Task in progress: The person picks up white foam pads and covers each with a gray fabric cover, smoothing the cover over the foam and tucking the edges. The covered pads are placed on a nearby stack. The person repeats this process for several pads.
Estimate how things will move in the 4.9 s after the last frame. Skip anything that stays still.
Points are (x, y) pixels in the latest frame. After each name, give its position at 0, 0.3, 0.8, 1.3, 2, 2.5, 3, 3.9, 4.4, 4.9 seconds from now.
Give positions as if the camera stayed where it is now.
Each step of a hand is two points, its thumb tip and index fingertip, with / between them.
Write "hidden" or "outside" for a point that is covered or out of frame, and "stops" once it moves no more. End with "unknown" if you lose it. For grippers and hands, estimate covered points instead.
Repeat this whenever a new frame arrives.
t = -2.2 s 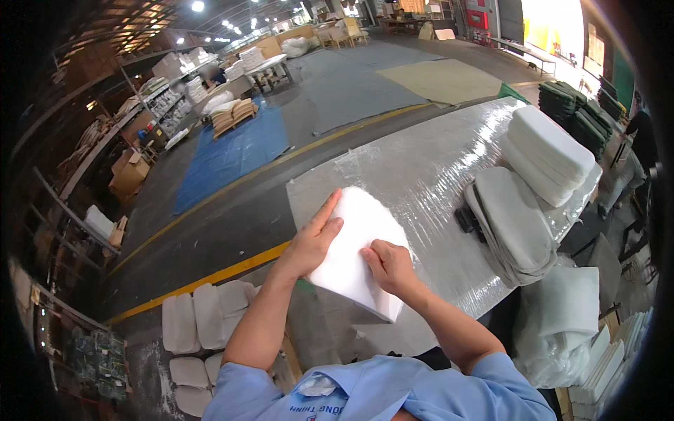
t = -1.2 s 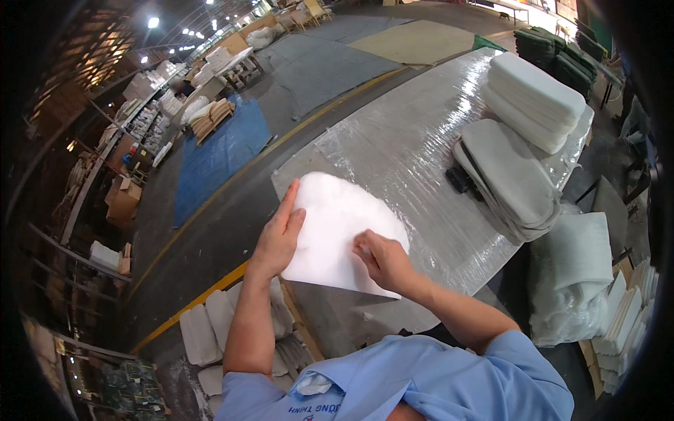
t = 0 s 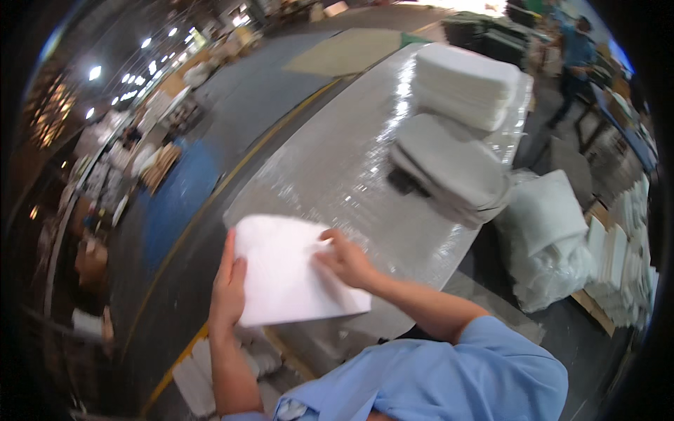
white foam pad: (292, 270) (295, 270) (292, 272) (293, 270) (290, 271) (294, 269) (297, 278) (300, 269) (303, 271) (307, 269)
left hand: (238, 262)/(231, 233) (237, 263)/(230, 236) (237, 266)/(231, 236) (245, 262)/(233, 232) (246, 262)/(238, 229) (245, 259)/(250, 233) (235, 267)/(237, 240) (254, 258)/(254, 230) (270, 260)/(259, 223) (298, 254)/(288, 231)
right hand: (318, 257)/(323, 243) (310, 276)/(312, 274) (310, 290)/(307, 287) (299, 264)/(300, 255) (291, 273)/(285, 267) (304, 273)/(310, 264) (361, 261)/(363, 260) (316, 258)/(311, 254) (281, 252)/(289, 246) (349, 235)/(352, 252)

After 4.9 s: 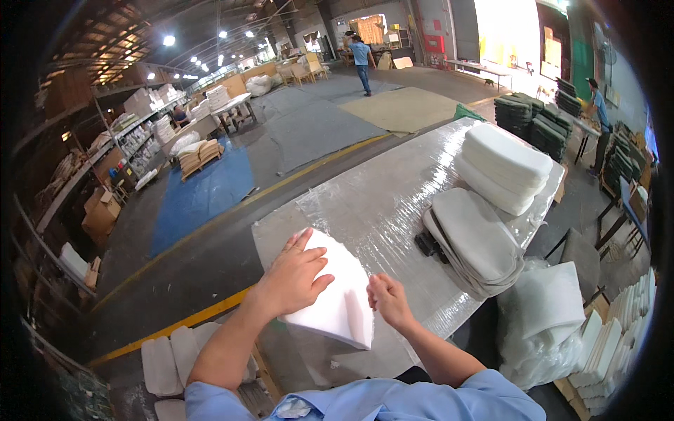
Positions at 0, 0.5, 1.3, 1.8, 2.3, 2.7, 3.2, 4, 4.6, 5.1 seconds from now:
white foam pad: (332, 293) (341, 294) (440, 310) (401, 331) (378, 334) (380, 327) (382, 328) (384, 327) (372, 329) (372, 331)
small wad of white foam scraps: hidden (417, 292) hidden hidden hidden hidden hidden hidden (419, 295) (378, 342)
left hand: (329, 277)/(325, 257) (355, 254)/(340, 249) (377, 299)/(379, 307) (334, 308)/(342, 314) (311, 339)/(315, 342) (348, 334)/(344, 320) (366, 349)/(362, 328) (369, 348)/(365, 328) (364, 348)/(360, 328) (373, 356)/(378, 341)
right hand: (372, 276)/(370, 292) (410, 281)/(407, 287) (524, 287)/(497, 295) (488, 322)/(466, 325) (464, 291)/(461, 308) (474, 285)/(468, 297) (443, 321)/(443, 327) (445, 310)/(444, 314) (430, 267)/(411, 283) (385, 320)/(368, 330)

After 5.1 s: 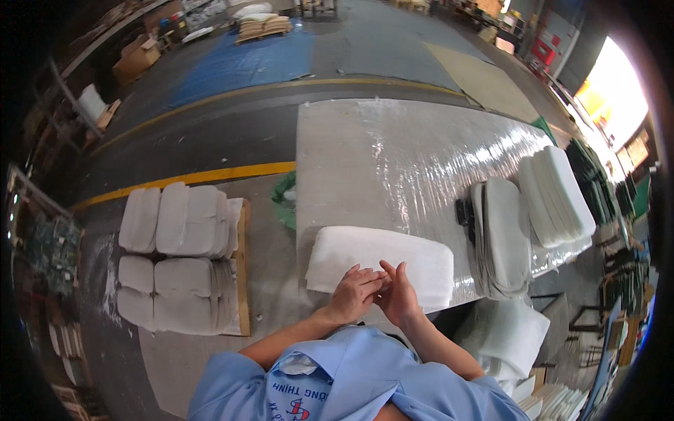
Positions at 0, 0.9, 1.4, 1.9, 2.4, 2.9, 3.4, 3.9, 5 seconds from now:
white foam pad: (381, 263) (381, 263) (381, 263) (381, 263) (381, 263) (381, 263) (385, 269) (384, 267) (413, 264)
small wad of white foam scraps: (385, 281) (272, 263) (289, 194) hidden hidden hidden hidden hidden hidden
left hand: (373, 293)/(387, 280) (278, 266)/(279, 258) (289, 193)/(289, 189) (310, 197)/(314, 203) (280, 192)/(286, 188) (274, 230)/(281, 232) (317, 238)/(315, 238) (308, 225)/(312, 234) (404, 286)/(415, 256)
right hand: (405, 263)/(378, 263) (351, 202)/(363, 189) (334, 195)/(355, 184) (327, 196)/(349, 186) (327, 191)/(349, 182) (420, 196)/(413, 197) (450, 255)/(437, 260) (441, 246)/(431, 255) (473, 262)/(459, 264)

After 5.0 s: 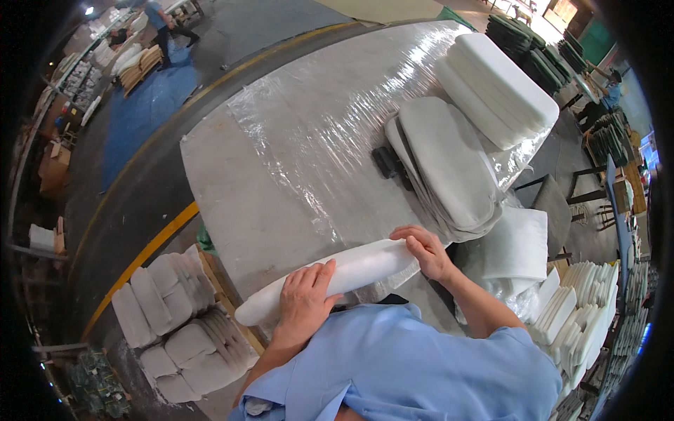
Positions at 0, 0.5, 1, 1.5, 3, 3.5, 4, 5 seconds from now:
white foam pad: (332, 276) (329, 279) (331, 280) (337, 278) (323, 287) (331, 294) (335, 291) (340, 283)
left hand: (339, 296)/(333, 263) (337, 306)/(339, 275) (338, 300)/(338, 276) (336, 302)/(339, 276) (347, 304)/(343, 279) (228, 280)/(236, 283) (262, 298)/(267, 296) (298, 321)/(289, 291)
right hand: (407, 238)/(395, 239) (395, 243)/(379, 251) (414, 194)/(396, 214) (401, 205)/(383, 217) (384, 220)/(376, 225) (389, 238)/(387, 237) (373, 254)/(376, 244) (427, 203)/(429, 196)

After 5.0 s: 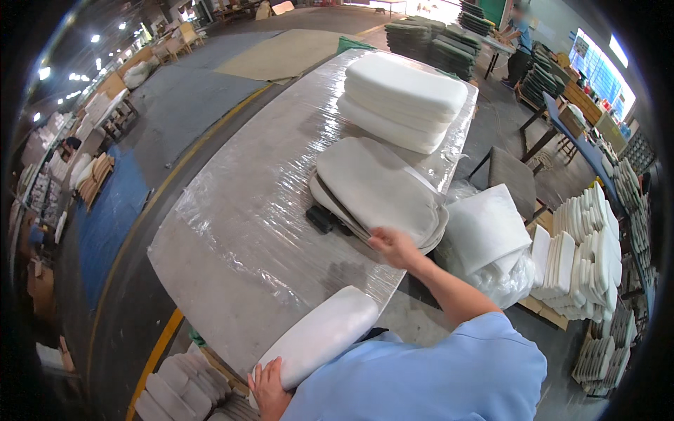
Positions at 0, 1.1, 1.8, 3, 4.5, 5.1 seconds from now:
white foam pad: (318, 339) (315, 341) (301, 358) stops
gray fabric cover: (379, 189) (389, 187) (228, 276) (228, 301) (235, 313) (242, 305)
left hand: (294, 382)/(277, 359) (308, 376)/(295, 348) (232, 321)/(221, 307) (214, 315)/(201, 293) (213, 354)/(212, 325) (186, 388)/(185, 354)
right hand: (367, 241)/(370, 233) (394, 165)/(403, 171) (244, 217)/(230, 243) (234, 323)/(209, 285) (247, 281)/(228, 261) (282, 262)/(274, 252)

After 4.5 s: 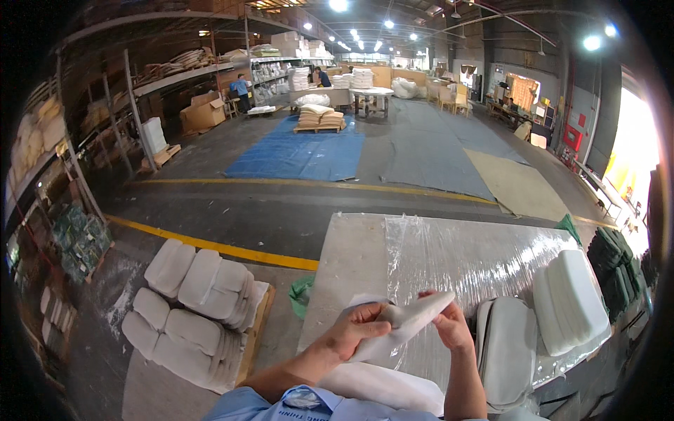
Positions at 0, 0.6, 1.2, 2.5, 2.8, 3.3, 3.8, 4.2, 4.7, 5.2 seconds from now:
white foam pad: (381, 386) (381, 386) (363, 380) (347, 390) stops
gray fabric cover: (398, 322) (424, 325) (444, 370) (447, 335) (446, 330) (440, 315) (440, 345) (446, 346) (404, 361) (401, 366)
left hand: (386, 328)/(397, 314) (361, 325)/(389, 311) (345, 393)/(355, 381) (379, 317)/(379, 314) (368, 308)/(375, 307) (374, 299)/(390, 294) (373, 351)/(403, 349) (383, 335)/(404, 329) (346, 351)/(355, 346) (338, 349)/(338, 344)
right hand: (432, 315)/(428, 294) (465, 327)/(462, 319) (498, 353)/(495, 342) (504, 317)/(505, 308) (508, 316)/(509, 316) (498, 305)/(502, 312) (504, 306)/(503, 310) (507, 335)/(516, 336) (356, 335)/(356, 333) (348, 344)/(348, 345)

